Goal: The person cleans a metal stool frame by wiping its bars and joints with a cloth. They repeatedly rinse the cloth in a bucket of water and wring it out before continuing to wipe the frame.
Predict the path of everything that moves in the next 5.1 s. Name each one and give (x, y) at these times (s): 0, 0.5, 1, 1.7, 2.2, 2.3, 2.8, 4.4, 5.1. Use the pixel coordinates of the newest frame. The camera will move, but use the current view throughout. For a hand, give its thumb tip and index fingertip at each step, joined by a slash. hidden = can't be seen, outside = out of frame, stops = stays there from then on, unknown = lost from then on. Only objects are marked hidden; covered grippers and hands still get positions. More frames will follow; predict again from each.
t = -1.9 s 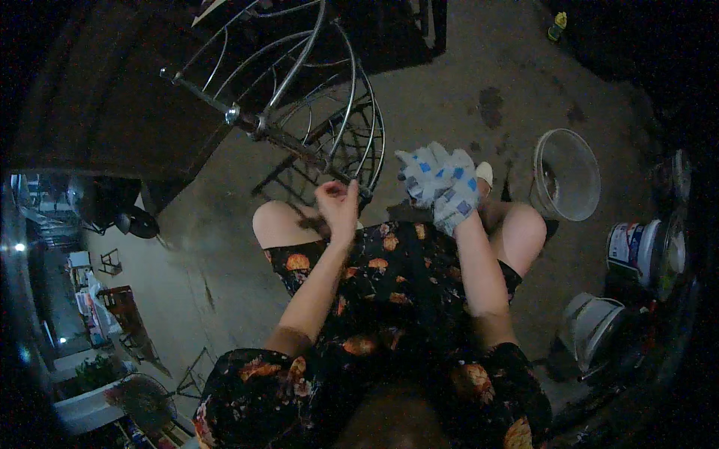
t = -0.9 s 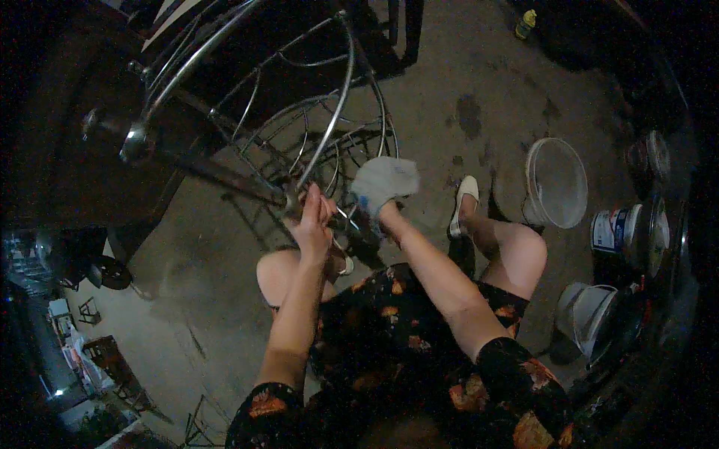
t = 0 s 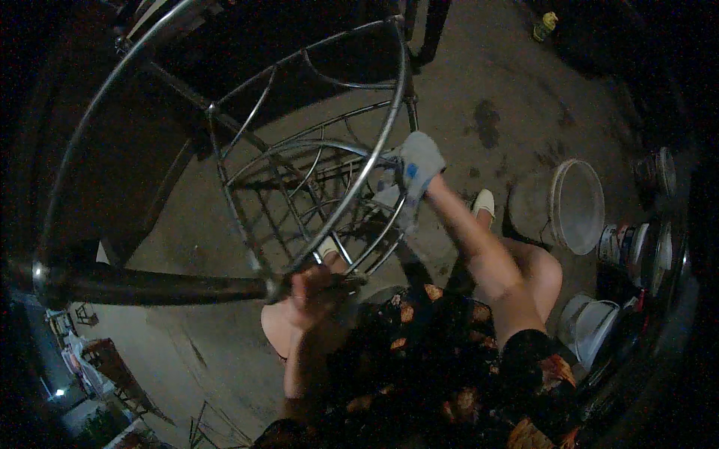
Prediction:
chrome metal stool frame: (298, 180) (276, 172) (271, 156) (260, 181) (253, 184) (252, 183) (252, 183) (232, 189) (241, 202)
grey cloth with blue checks: (412, 171) (396, 161) (392, 175) (402, 158) (373, 187) (388, 171) (328, 215) (328, 203) (374, 116)
left hand: (287, 268)/(309, 286) (286, 233)/(308, 259) (254, 189)/(222, 199) (230, 206)/(220, 215) (223, 214)/(213, 226) (223, 217)/(215, 231) (210, 216)/(202, 225) (203, 233)/(194, 236) (222, 222)/(208, 230)
right hand: (404, 150)/(410, 149) (382, 172)/(381, 156) (385, 181)/(381, 167) (387, 161)/(385, 144) (370, 176)/(363, 163) (383, 162)/(374, 152) (325, 216)/(321, 211) (313, 200)/(306, 200) (388, 149)/(381, 140)

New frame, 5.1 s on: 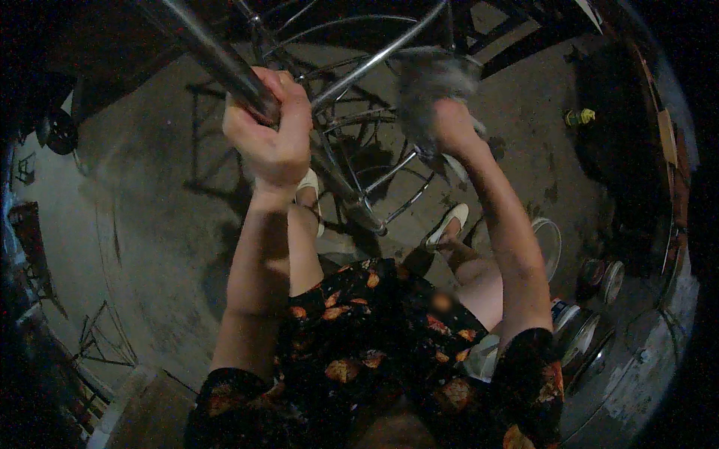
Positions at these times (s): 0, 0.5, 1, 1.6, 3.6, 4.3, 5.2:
chrome metal stool frame: (343, 79) (369, 75) (341, 60) (334, 88) (369, 79) (363, 57) (363, 62)
grey cloth with blue checks: (433, 92) (343, 137) (381, 106) (384, 120) (427, 57) (405, 129) (413, 188)
left hand: (296, 87)/(278, 85) (318, 71)/(304, 71) (295, 65)/(281, 65) (277, 96)/(271, 96) (299, 111)/(276, 120) (295, 52)/(282, 56) (307, 57)/(289, 58)
right hand: (429, 125)/(425, 113) (351, 126)/(352, 122) (352, 130)/(353, 124) (407, 133)/(404, 124) (454, 62)/(461, 62) (410, 160)/(414, 144) (438, 196)/(417, 186)

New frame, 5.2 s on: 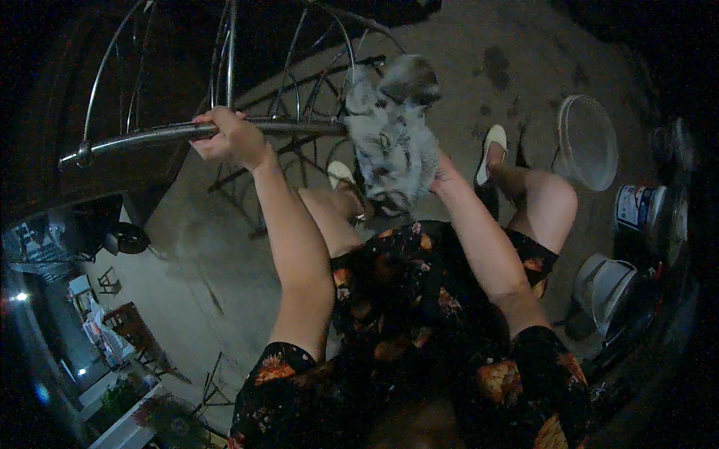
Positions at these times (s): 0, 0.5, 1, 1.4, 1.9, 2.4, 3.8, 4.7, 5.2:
chrome metal stool frame: (253, 79) (246, 85) (253, 83) (256, 83) (255, 92) (251, 98) (246, 99) (244, 102) (256, 99)
grey cloth with blue checks: (391, 135) (316, 118) (321, 130) (359, 135) (367, 124) (339, 140) (345, 122) (397, 123) (353, 141)
left hand: (214, 105)/(208, 113) (212, 110)/(205, 117) (214, 108)/(210, 113) (214, 110)/(207, 115) (196, 132)/(188, 144) (188, 143)/(177, 154) (192, 147)/(193, 155) (195, 149)/(201, 156) (196, 151)/(199, 159)
right hand: (415, 128)/(398, 131) (366, 148)/(357, 124) (349, 144)/(330, 113) (375, 157)/(367, 132) (397, 145)/(389, 116) (358, 148)/(354, 127) (358, 108)/(344, 106) (408, 104)/(391, 101) (362, 125)/(350, 120)

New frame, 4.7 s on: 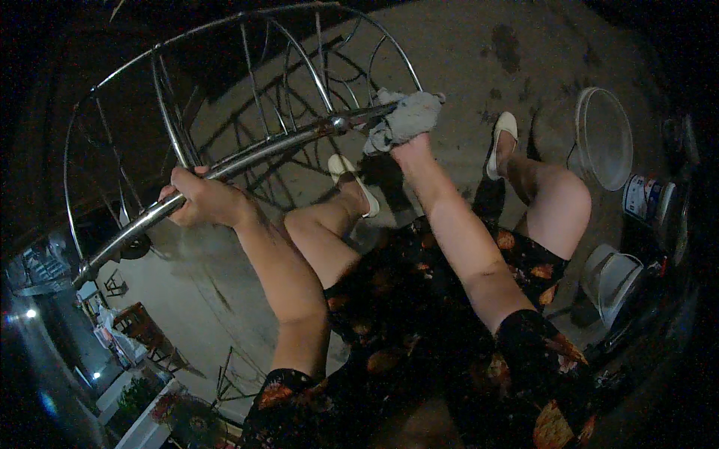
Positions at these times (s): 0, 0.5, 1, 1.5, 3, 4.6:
chrome metal stool frame: (225, 112) (239, 106) (237, 105) (220, 118) (259, 113) (221, 151)
grey cloth with blue checks: (402, 118) (354, 140) (391, 148) (356, 147) (389, 51) (397, 105)
left hand: (176, 174)/(184, 181) (177, 175)/(182, 183) (193, 185)/(189, 192) (189, 201)/(192, 208) (212, 253)/(218, 260) (170, 204)/(177, 211)
right hand: (414, 96)/(395, 93) (364, 122)/(350, 117) (398, 134)/(383, 131) (342, 163)/(345, 145) (395, 39)/(402, 35) (397, 109)/(409, 99)

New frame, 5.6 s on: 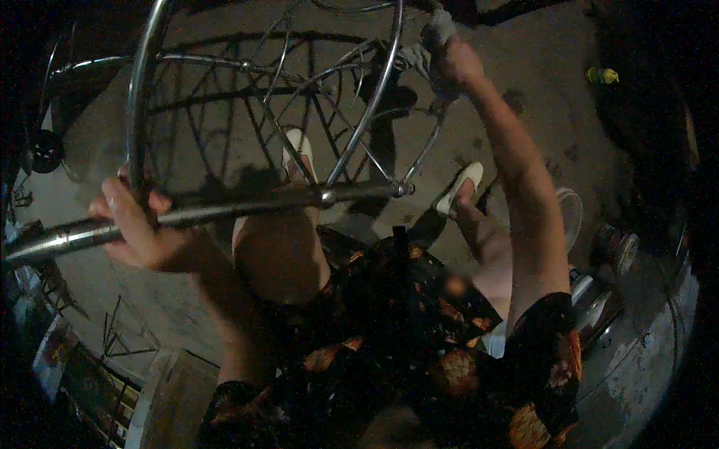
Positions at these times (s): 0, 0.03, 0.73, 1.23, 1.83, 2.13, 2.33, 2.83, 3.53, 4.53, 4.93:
chrome metal stool frame: (247, 101) (241, 107) (290, 108) (255, 115) (282, 110) (270, 111) (290, 109) (311, 114) (419, 167) (521, 158) (473, 76)
grey cloth with blue checks: (429, 51) (427, 46) (478, 190) (475, 99) (363, 132) (416, 136) (387, 145) (394, 139) (368, 144) (400, 182) (418, 183)
left hand: (127, 185)/(125, 181) (122, 189)/(125, 188) (150, 130)/(154, 166) (133, 155)/(140, 183) (165, 117)/(158, 151) (136, 124)/(129, 143) (152, 121)/(144, 142) (175, 107)/(164, 131) (360, 159)/(338, 180) (545, 115)/(530, 91) (542, 187)/(525, 126)
right hand: (447, 58)/(457, 51) (444, 65)/(455, 56) (500, 172)/(485, 161) (469, 116)/(466, 95) (373, 142)/(373, 128) (439, 149)/(425, 128) (406, 141)/(402, 131) (407, 144)/(404, 127) (373, 175)/(372, 161) (398, 190)/(392, 174) (399, 198)/(427, 185)

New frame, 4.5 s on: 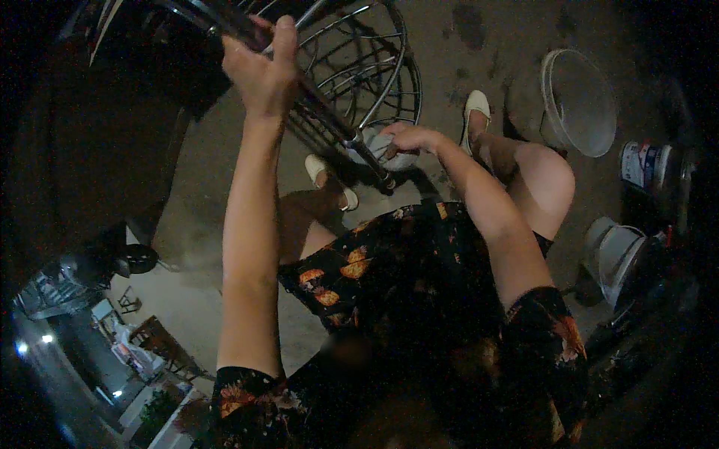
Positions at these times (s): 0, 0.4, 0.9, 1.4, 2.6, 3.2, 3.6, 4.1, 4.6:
chrome metal stool frame: (331, 56) (299, 42) (350, 36) (369, 41) (438, 58) hidden hidden (661, 115) (627, 77)
grey cloth with blue checks: (388, 150) (379, 141) (441, 122) (484, 96) (435, 143) (619, 277) (604, 309) (606, 177) (544, 94)
left hand: (279, 27)/(264, 29) (353, 54)/(320, 35) (254, 58)/(256, 62) (251, 46)/(260, 65) (352, 16)/(350, 56) unknown
right hand: (386, 158)/(379, 149) (368, 162)/(393, 138) (443, 140)/(459, 127) (484, 75)/(503, 66) (431, 151)/(437, 138) (631, 293)/(637, 277) (622, 325)/(621, 316) (625, 178)/(628, 172) (545, 105)/(547, 93)

